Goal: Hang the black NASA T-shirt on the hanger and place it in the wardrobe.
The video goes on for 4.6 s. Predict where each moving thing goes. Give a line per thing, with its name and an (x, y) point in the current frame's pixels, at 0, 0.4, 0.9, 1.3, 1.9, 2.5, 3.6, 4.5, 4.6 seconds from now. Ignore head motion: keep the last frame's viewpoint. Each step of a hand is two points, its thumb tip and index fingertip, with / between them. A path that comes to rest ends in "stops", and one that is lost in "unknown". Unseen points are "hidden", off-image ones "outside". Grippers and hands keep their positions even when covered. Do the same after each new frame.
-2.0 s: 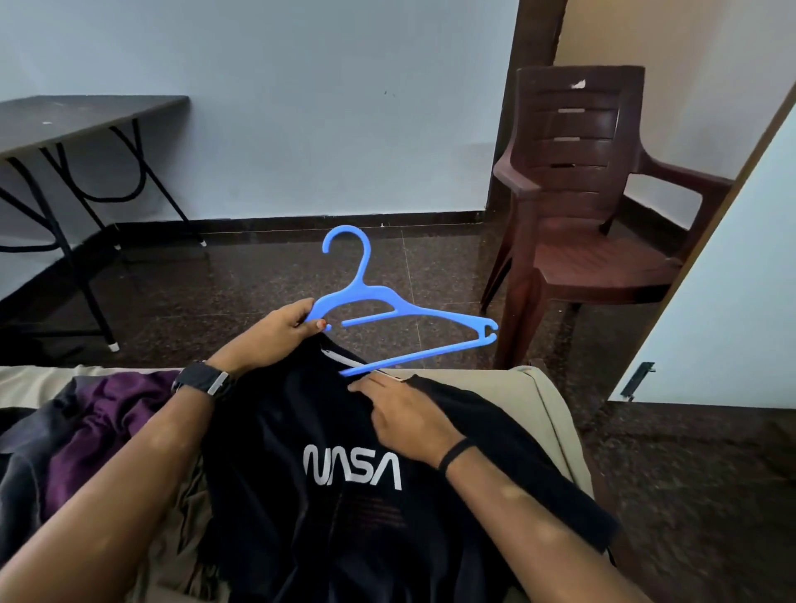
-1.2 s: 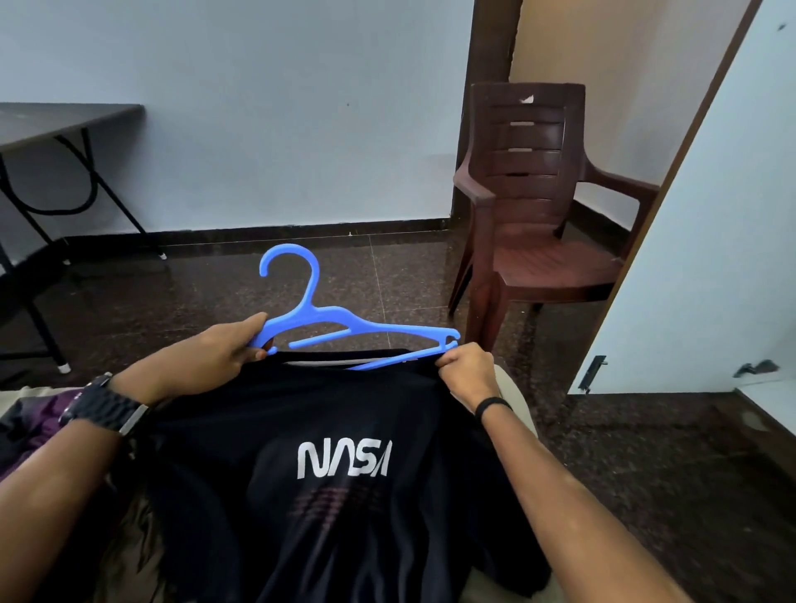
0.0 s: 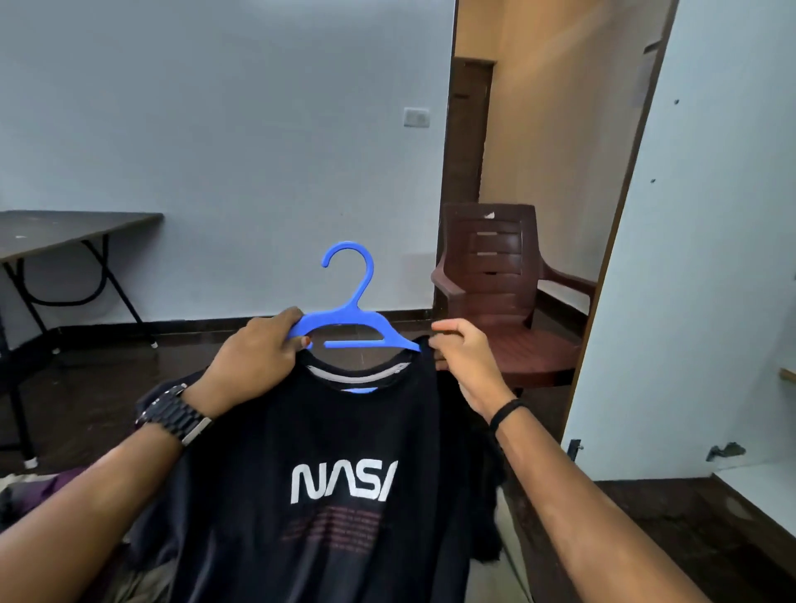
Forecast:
black NASA T-shirt: (336, 516) (367, 429) (443, 330) (444, 306) (529, 262) outside hidden hidden hidden
blue plastic hanger: (352, 320) (374, 205) (430, 33) outside outside outside hidden hidden hidden
left hand: (305, 335)/(299, 336) (319, 227)/(323, 227) (324, 119)/(314, 146) (380, 32)/(362, 52) outside outside unknown
right hand: (435, 340)/(429, 331) (490, 262)/(486, 261) (621, 63)/(630, 82) (701, 68)/(704, 52) outside outside unknown

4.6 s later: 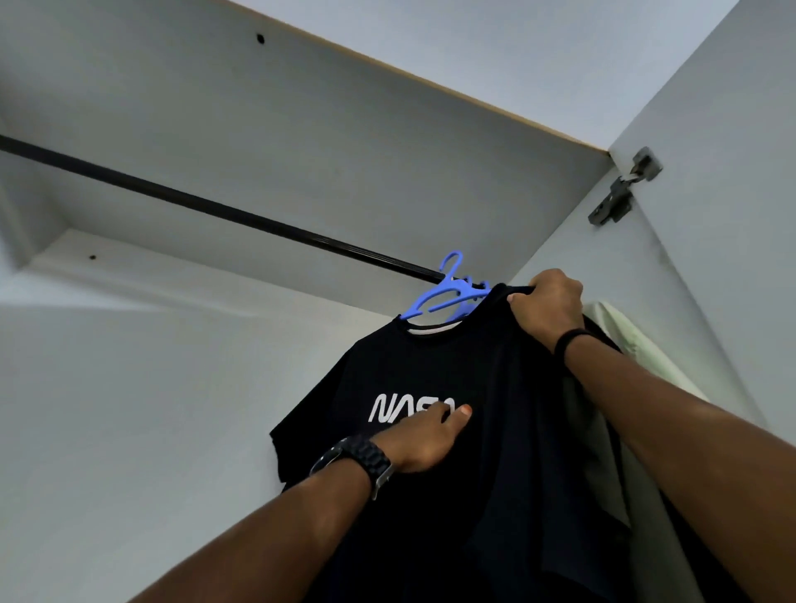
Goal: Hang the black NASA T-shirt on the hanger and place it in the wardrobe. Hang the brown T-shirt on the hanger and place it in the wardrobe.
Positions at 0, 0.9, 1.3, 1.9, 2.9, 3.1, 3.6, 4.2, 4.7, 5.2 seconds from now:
black NASA T-shirt: (442, 472) (452, 515) (465, 573) outside hidden hidden hidden hidden hidden hidden
blue plastic hanger: (449, 286) (451, 327) (493, 320) hidden hidden hidden hidden hidden hidden hidden
left hand: (469, 402)/(451, 403) (477, 435)/(467, 433) (495, 511)/(482, 489) unknown
right hand: (521, 295)/(529, 303) (496, 328)/(510, 309) (507, 502)/(508, 484) unknown

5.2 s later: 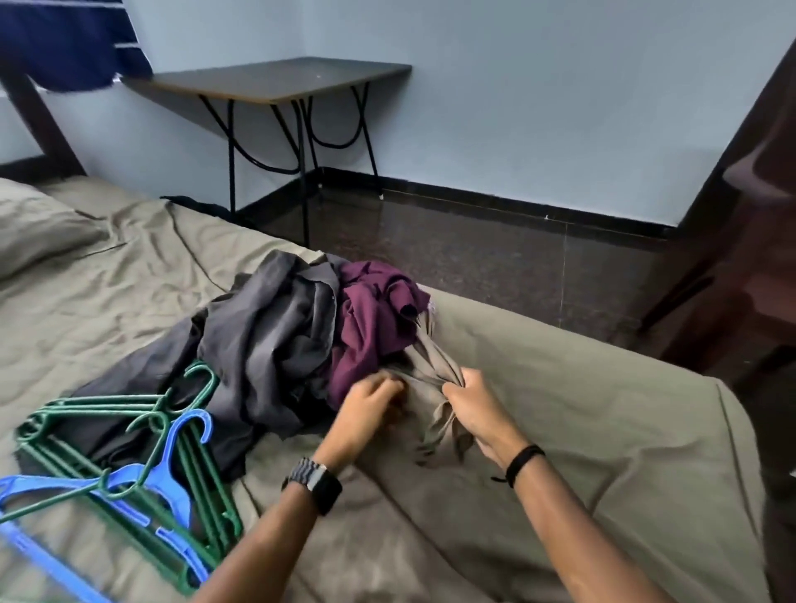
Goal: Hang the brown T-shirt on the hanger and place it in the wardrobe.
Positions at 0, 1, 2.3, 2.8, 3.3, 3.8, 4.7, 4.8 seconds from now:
brown T-shirt with orange print: (435, 385) (575, 329) (551, 437) (540, 444) (559, 451) (580, 463) (679, 424) (726, 397)
left hand: (397, 387)/(406, 394) (399, 358)/(393, 326) (500, 377)/(490, 347) (491, 354)/(479, 360) (583, 334)/(587, 342) (590, 349)/(585, 338) (628, 318)/(646, 263) (667, 247)/(669, 210)
right hand: (446, 395)/(425, 389) (767, 193)/outside (717, 406)/(714, 400) (515, 443)/(508, 435) (579, 402)/(581, 383) (634, 375)/(654, 380) outside outside

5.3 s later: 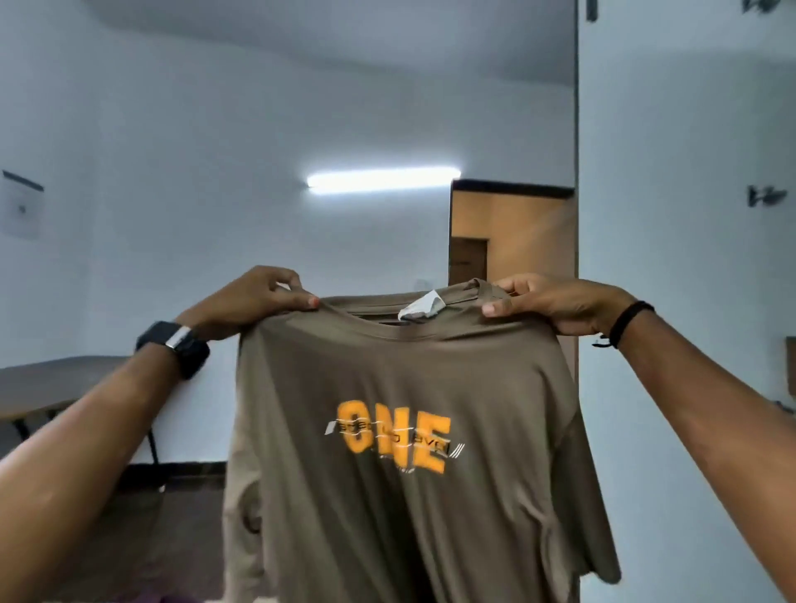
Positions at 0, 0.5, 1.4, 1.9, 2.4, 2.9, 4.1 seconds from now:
brown T-shirt with orange print: (404, 472) (378, 421) outside outside outside stops
left hand: (323, 300)/(300, 309) (303, 206)/(311, 210) outside/(316, 594) outside outside outside outside
right hand: (485, 309)/(472, 317) (480, 233)/(467, 258) outside outside outside outside outside

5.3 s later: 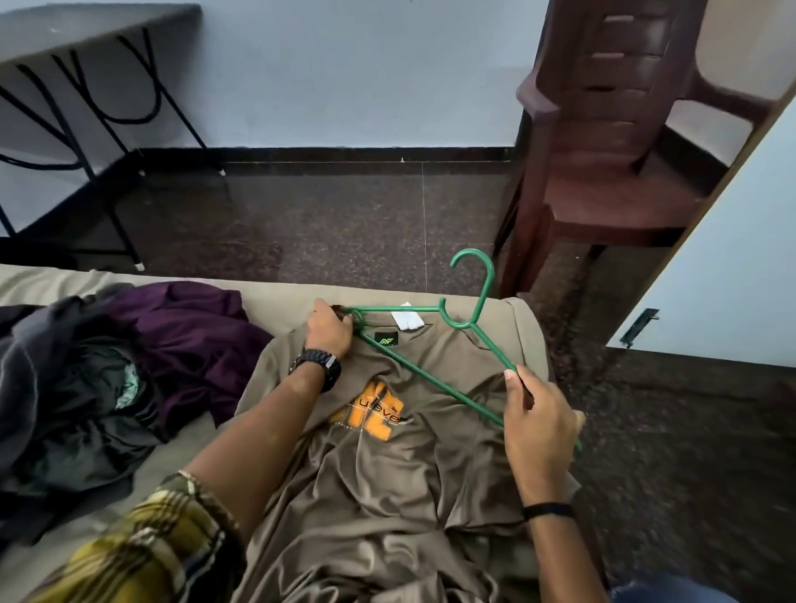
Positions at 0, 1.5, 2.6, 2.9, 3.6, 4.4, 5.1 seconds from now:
brown T-shirt with orange print: (386, 466) (379, 477) (372, 469) (374, 469) (373, 459) (396, 434) (413, 269)
green plastic hanger: (458, 338) (418, 366) (350, 326) (353, 309) (348, 317) (403, 282) outside
left hand: (348, 316)/(331, 312) (331, 345)/(358, 321) (314, 315)/(306, 327) (314, 309)/(314, 317) (312, 301)/(302, 315) (366, 251)/(350, 271) outside
right hand: (512, 377)/(517, 366) (482, 384)/(483, 375) (464, 367)/(480, 340) (403, 381)/(383, 359) (488, 346)/(483, 346) (518, 296)/(488, 272) outside

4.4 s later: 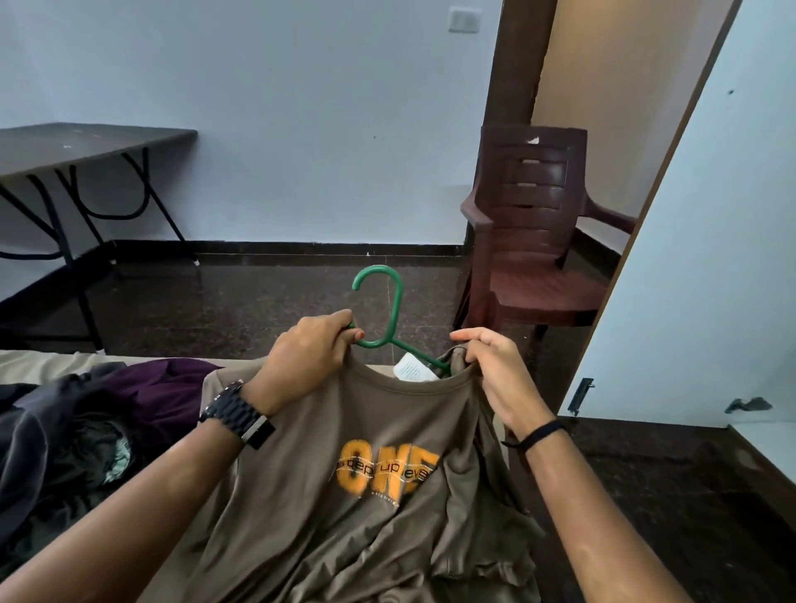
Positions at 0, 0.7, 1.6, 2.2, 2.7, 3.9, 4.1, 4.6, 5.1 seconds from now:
brown T-shirt with orange print: (373, 504) (383, 337) (496, 191) (512, 187) (527, 198) (730, 150) outside outside hidden
green plastic hanger: (388, 344) (387, 81) outside outside outside outside outside outside hidden
left hand: (359, 324)/(347, 339) (331, 48)/(341, 90) outside outside outside outside outside outside unknown
right hand: (471, 357)/(447, 339) (517, 139)/(527, 162) outside outside outside/(624, 13) outside unknown

